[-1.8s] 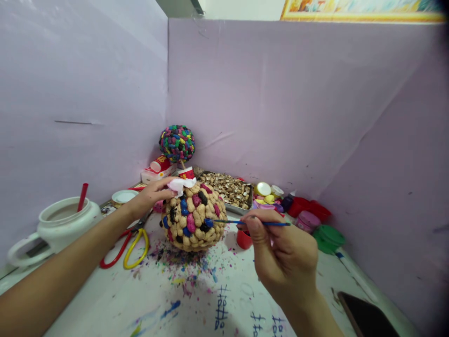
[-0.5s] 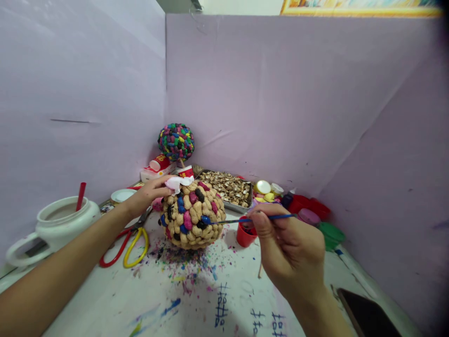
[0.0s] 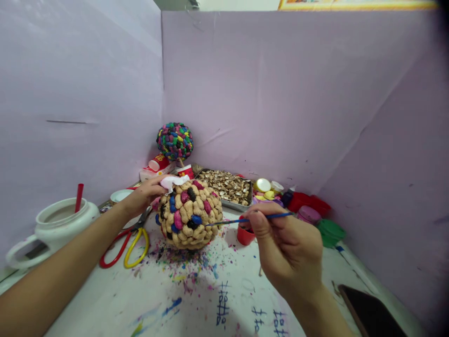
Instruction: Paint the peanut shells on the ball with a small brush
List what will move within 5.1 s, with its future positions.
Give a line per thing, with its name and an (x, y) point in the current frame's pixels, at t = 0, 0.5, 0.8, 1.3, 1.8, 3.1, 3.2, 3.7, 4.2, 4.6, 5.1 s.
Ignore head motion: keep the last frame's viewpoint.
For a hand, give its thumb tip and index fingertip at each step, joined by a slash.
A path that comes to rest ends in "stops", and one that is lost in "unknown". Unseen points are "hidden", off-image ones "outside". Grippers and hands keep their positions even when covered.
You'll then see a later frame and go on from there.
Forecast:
small blue paintbrush: (248, 220) (236, 222) (233, 223) (231, 224) (236, 225) (233, 231) (228, 232) (226, 232) (240, 227) (238, 226) (230, 229)
right hand: (255, 214)/(246, 223) (242, 220)/(231, 224) (237, 224)/(227, 226) (236, 224)/(226, 225) (236, 223)/(228, 229) (233, 229)/(222, 232) (231, 231)/(221, 233) (229, 234)/(219, 235) (241, 225)/(229, 228) (239, 224)/(228, 227) (235, 229)/(225, 229)

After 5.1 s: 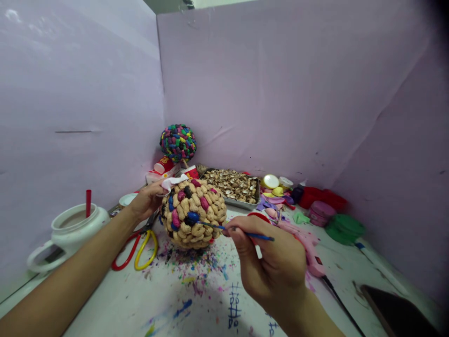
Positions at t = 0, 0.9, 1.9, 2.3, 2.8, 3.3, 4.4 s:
partly painted peanut shell ball: (194, 214) (201, 225) (198, 227) (198, 226) (197, 225) (197, 226) (199, 222)
small blue paintbrush: (232, 230) (268, 239) (241, 243) (246, 239) (251, 237) (241, 240) (249, 234)
crumpled white tissue: (174, 182) (185, 194) stops
left hand: (169, 194)/(177, 183) (176, 206)/(189, 187) (174, 204)/(188, 187) (173, 205)/(188, 187) (174, 204)/(188, 189) (175, 203)/(189, 189) (177, 201)/(189, 185)
right hand: (238, 230)/(226, 231) (269, 231)/(266, 250) (242, 240)/(233, 247) (252, 234)/(240, 237) (254, 237)/(242, 238) (245, 239)/(233, 238) (253, 230)/(241, 241)

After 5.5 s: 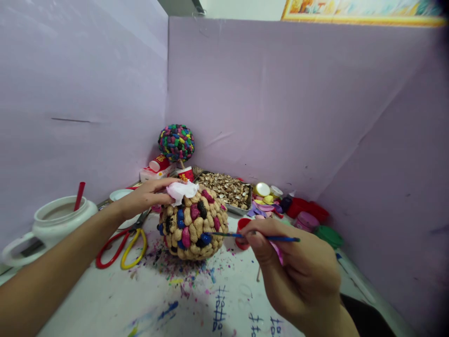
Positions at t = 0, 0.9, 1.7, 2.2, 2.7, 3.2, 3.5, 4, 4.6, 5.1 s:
partly painted peanut shell ball: (194, 224) (185, 216) (184, 216) (184, 216) (183, 217) (184, 215) (188, 218) (190, 221) (190, 225) (190, 228)
small blue paintbrush: (250, 236) (279, 208) (274, 212) (247, 194) (226, 198) (222, 200) (240, 184) (246, 194) (259, 219) (262, 227)
crumpled white tissue: (182, 191) (167, 181) (167, 182) (166, 182) (166, 183) (167, 187) (172, 188) (178, 182) (182, 185) (182, 185)
left hand: (175, 200)/(186, 187) (161, 193)/(172, 182) (160, 193)/(173, 184) (160, 194)/(171, 183) (159, 195)/(173, 183) (158, 198)/(174, 180) (164, 200)/(178, 183) (173, 188)/(185, 180) (176, 190)/(190, 186) (176, 189)/(188, 189)
right hand: (253, 236)/(241, 238) (280, 198)/(279, 209) (272, 205)/(271, 214) (247, 216)/(241, 200) (202, 235)/(219, 200) (203, 238)/(217, 203) (228, 223)/(234, 192) unknown

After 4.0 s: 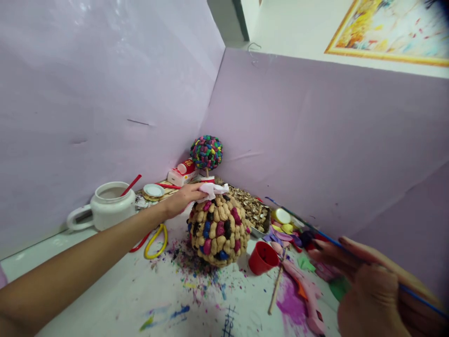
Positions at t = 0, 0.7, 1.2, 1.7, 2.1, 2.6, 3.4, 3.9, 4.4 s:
partly painted peanut shell ball: (218, 230) (221, 234) (221, 237) (221, 239) (221, 241) (221, 242) (223, 244) stops
small blue paintbrush: (282, 220) (302, 250) (306, 258) (282, 240) (269, 230) (267, 242) (273, 246) (269, 239) (323, 237)
crumpled white tissue: (213, 191) (218, 195) (219, 195) (220, 194) (222, 197) (205, 182) (206, 189) (210, 203) (213, 204)
left hand: (209, 196)/(218, 190) (214, 199)/(224, 197) (216, 198)/(222, 199) (217, 196)/(224, 196) (221, 200)/(224, 206) (199, 185)/(200, 189) (201, 192)/(201, 196) (210, 205)/(201, 207) (212, 208)/(203, 210)

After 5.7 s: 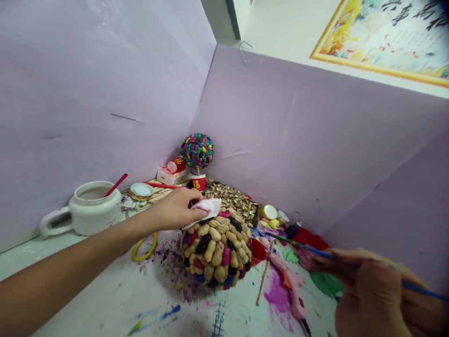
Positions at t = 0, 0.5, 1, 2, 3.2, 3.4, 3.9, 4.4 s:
partly painted peanut shell ball: (217, 249) (217, 251) (217, 251) (217, 250) (215, 241) (214, 240) (213, 231) (217, 239)
small blue paintbrush: hidden (306, 259) (298, 259) (283, 259) (259, 236) (257, 236) (254, 233) (335, 264)
crumpled white tissue: (207, 208) (210, 210) (210, 210) (209, 210) (200, 198) (200, 198) (201, 198) (211, 208)
left hand: (206, 213)/(196, 212) (207, 215)/(200, 215) (207, 216)/(200, 216) (207, 214)/(198, 215) (206, 207)/(202, 206) unknown

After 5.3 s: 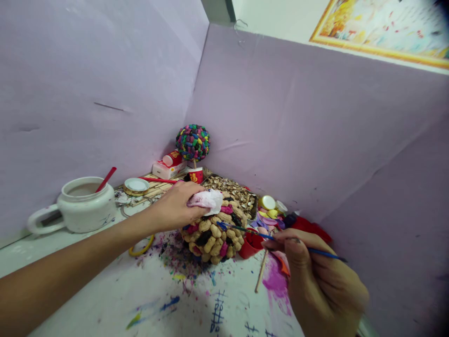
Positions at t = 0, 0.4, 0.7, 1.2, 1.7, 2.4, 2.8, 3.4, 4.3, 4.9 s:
small blue paintbrush: (282, 242) (280, 241) (278, 241) (279, 241) (278, 242) (277, 248) (282, 257) (271, 256) (263, 258) (268, 253)
right hand: (287, 238)/(273, 245) (283, 236)/(269, 242) (279, 239)/(266, 242) (282, 240)/(269, 247) (280, 240)/(268, 247) (277, 243)/(262, 245) (281, 247)/(262, 257) (273, 253)/(254, 257) (266, 255)/(247, 254) (270, 251)/(251, 253)

